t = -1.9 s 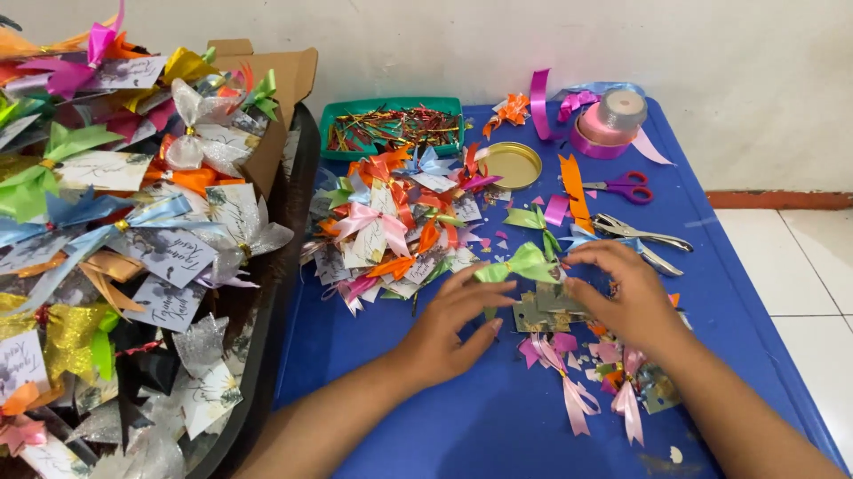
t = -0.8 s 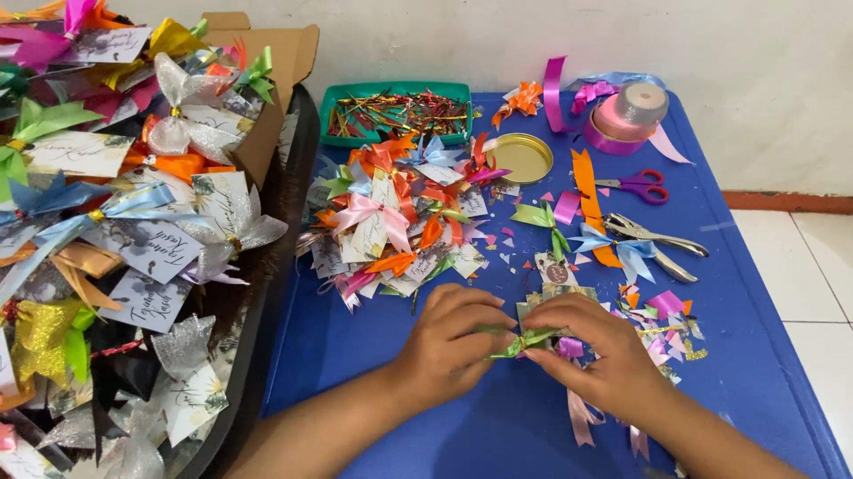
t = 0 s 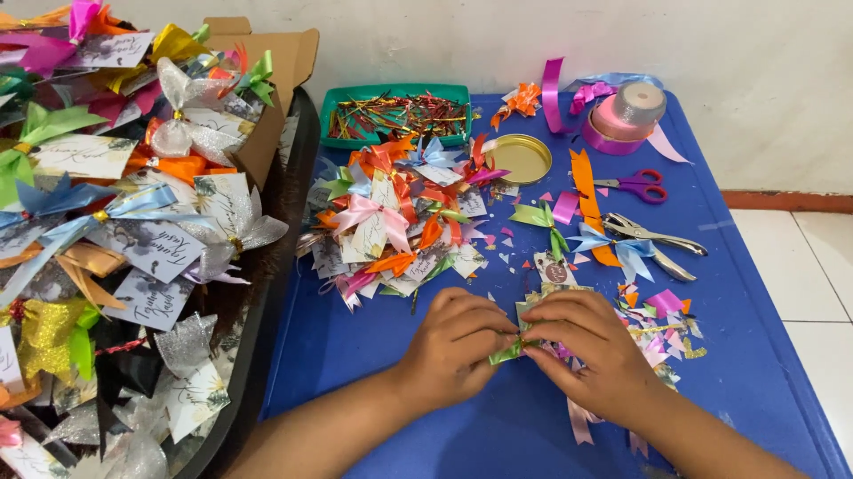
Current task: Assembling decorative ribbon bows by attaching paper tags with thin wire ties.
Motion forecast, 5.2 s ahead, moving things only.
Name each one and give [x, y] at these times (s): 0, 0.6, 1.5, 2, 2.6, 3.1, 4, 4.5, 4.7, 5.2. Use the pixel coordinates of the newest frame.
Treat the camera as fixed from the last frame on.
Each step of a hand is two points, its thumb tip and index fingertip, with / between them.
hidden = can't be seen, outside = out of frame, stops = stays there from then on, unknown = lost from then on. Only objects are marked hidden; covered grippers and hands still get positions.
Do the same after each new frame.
green ribbon bow: [514, 346] [518, 335] [514, 335] [536, 379] [512, 323] [509, 323] [504, 338] [524, 341] [528, 351] [512, 313]
left hand: [508, 347]/[507, 347] [499, 343]/[507, 341] [504, 346]/[504, 344] [516, 380]/[527, 376] [500, 337]/[499, 333] [499, 322]/[511, 334] [509, 339]/[515, 365] [502, 348]/[498, 348] [505, 348]/[514, 345] [498, 326]/[501, 350]
right hand: [526, 357]/[525, 340] [527, 353]/[526, 335] [529, 354]/[522, 334] [541, 399]/[531, 382] [534, 347]/[527, 321] [521, 356]/[520, 323] [531, 341]/[524, 327] [538, 328]/[532, 333] [542, 329]/[536, 336] [557, 310]/[543, 291]

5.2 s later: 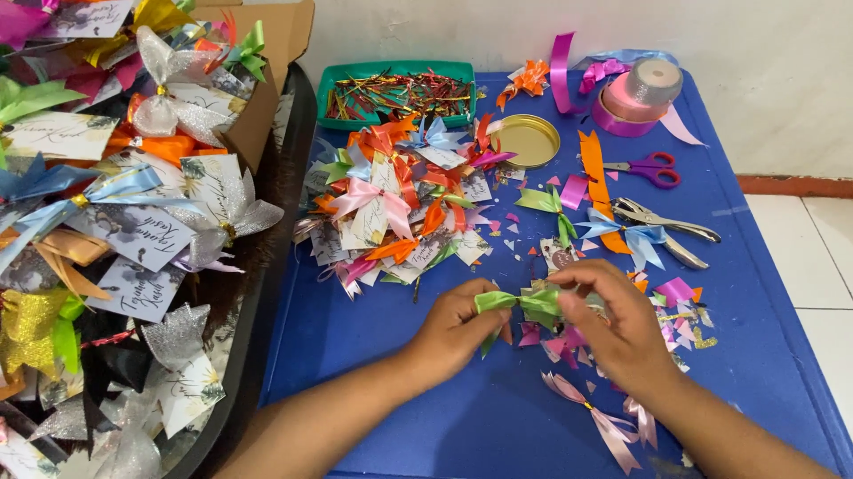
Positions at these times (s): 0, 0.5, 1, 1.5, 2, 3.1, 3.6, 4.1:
green ribbon bow: [518, 303] [510, 322] [514, 323] [516, 314] [528, 320] [522, 350] [530, 354] [521, 321]
left hand: [504, 317]/[506, 342] [497, 325]/[515, 337] [500, 322]/[514, 338] [477, 279]/[513, 317] [507, 321]/[520, 319] [512, 352]/[524, 336] [522, 364]/[532, 355] [501, 319]/[513, 299]
right hand: [566, 301]/[551, 281] [549, 339]/[516, 318] [528, 342]/[522, 322] [543, 341]/[539, 329] [544, 322]/[538, 317] [544, 323]/[544, 321] [543, 335]/[548, 332] [552, 327]/[557, 318]

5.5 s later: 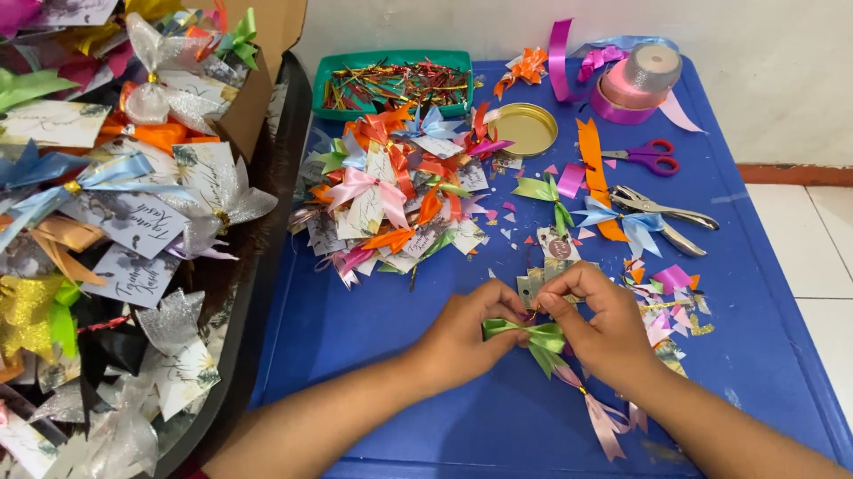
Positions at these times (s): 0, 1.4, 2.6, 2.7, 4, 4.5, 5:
green ribbon bow: [528, 333] [524, 322] [529, 318] [528, 314] [502, 319] [524, 311] [516, 286]
left hand: [519, 341]/[518, 314] [515, 323]/[515, 313] [516, 320]/[515, 312] [513, 316]/[516, 308] [517, 320]/[511, 317] [511, 319]/[523, 301] [502, 299]/[508, 280]
right hand: [546, 301]/[547, 299] [536, 300]/[524, 311] [574, 267]/[567, 271] [579, 261]/[575, 256] [528, 324]/[521, 307] [533, 326]/[533, 318] [522, 326]/[520, 312]

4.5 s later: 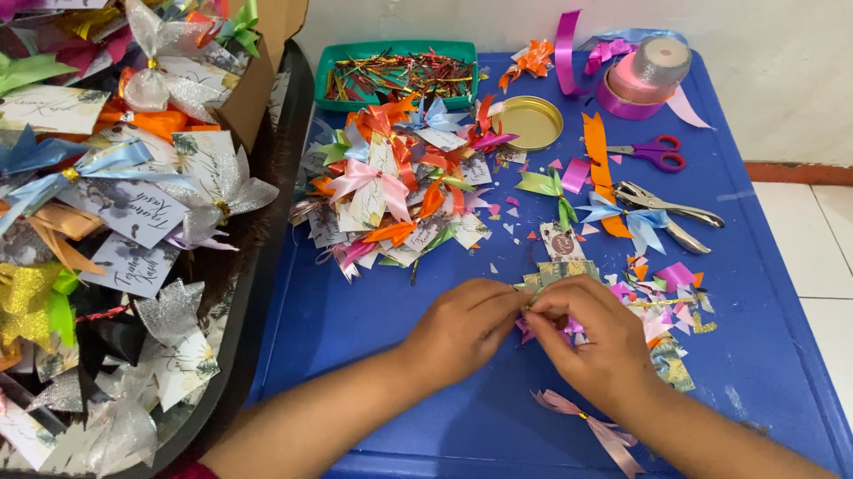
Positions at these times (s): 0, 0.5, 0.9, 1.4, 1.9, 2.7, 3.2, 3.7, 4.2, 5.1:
green ribbon bow: [526, 307] [518, 283] [513, 284] [507, 282] [524, 306] [523, 329] [512, 319] [518, 299] [526, 305] [510, 340]
left hand: [513, 316]/[526, 297] [504, 295]/[511, 277] [501, 290]/[511, 275] [502, 282]/[507, 268] [512, 303]/[519, 293] [515, 325]/[523, 325] [515, 311]/[527, 312] [516, 299]/[517, 288] [504, 303]/[502, 281] [510, 334]/[519, 299]
right hand: [535, 322]/[535, 315] [524, 323]/[522, 309] [528, 314]/[520, 302] [528, 306]/[520, 292] [548, 295]/[524, 288] [533, 294]/[524, 302] [535, 287]/[527, 296] [526, 302]/[520, 306] [548, 311]/[531, 317] [524, 320]/[512, 320]

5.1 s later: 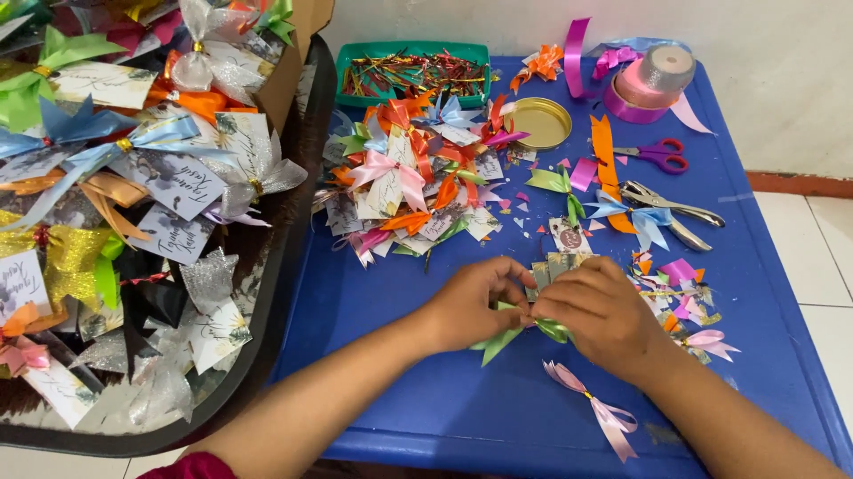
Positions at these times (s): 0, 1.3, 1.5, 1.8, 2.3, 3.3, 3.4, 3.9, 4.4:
green ribbon bow: [525, 325] [527, 284] [499, 253] [500, 246] [502, 250] [534, 295] [531, 292] [534, 291] [540, 297]
white paper tag with script: hidden [583, 270] [583, 270] [577, 273] [598, 231] [549, 269] [547, 269] [522, 301] [527, 316]
left hand: [523, 320]/[532, 288] [512, 288]/[520, 283] [490, 256]/[496, 253] [493, 250]/[498, 247] [495, 256]/[500, 250] [519, 293]/[523, 286] [519, 290]/[522, 283] [526, 287]/[523, 275] [527, 297]/[531, 288]
right hand: [541, 303]/[529, 304] [581, 260]/[569, 256] [582, 282]/[576, 255] [583, 278]/[575, 249] [607, 247]/[602, 227] [565, 281]/[551, 272] [570, 284]/[554, 275] [558, 298]/[539, 291] [566, 273]/[540, 293]

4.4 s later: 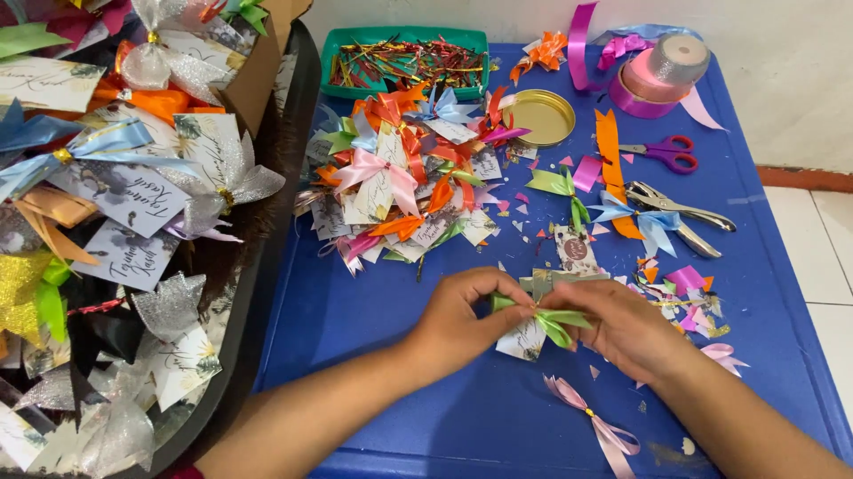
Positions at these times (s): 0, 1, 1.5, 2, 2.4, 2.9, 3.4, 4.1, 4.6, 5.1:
green ribbon bow: [537, 314] [501, 316] [502, 315] [513, 314] [514, 318] [517, 320] [518, 315] [514, 311] [513, 320] [516, 319]
white paper tag with script: [522, 337] [523, 341] [520, 342] [516, 343] [515, 350] [519, 355] [522, 355] [513, 346] stops
left hand: [523, 316]/[527, 306] [515, 308]/[512, 294] [513, 308]/[495, 283] [522, 315]/[501, 293] [518, 310]/[502, 283] [520, 315]/[502, 284] [524, 318]/[507, 292] [522, 315]/[510, 297] [523, 328]/[518, 319] [529, 331]/[517, 314]
right hand: [565, 287]/[537, 307] [534, 326]/[531, 311] [531, 334]/[527, 316] [532, 338]/[533, 319] [536, 331]/[534, 318] [537, 335]/[539, 324] [538, 329]/[537, 316] [538, 330]/[533, 317] [536, 336]/[518, 325] [540, 331]/[534, 327]

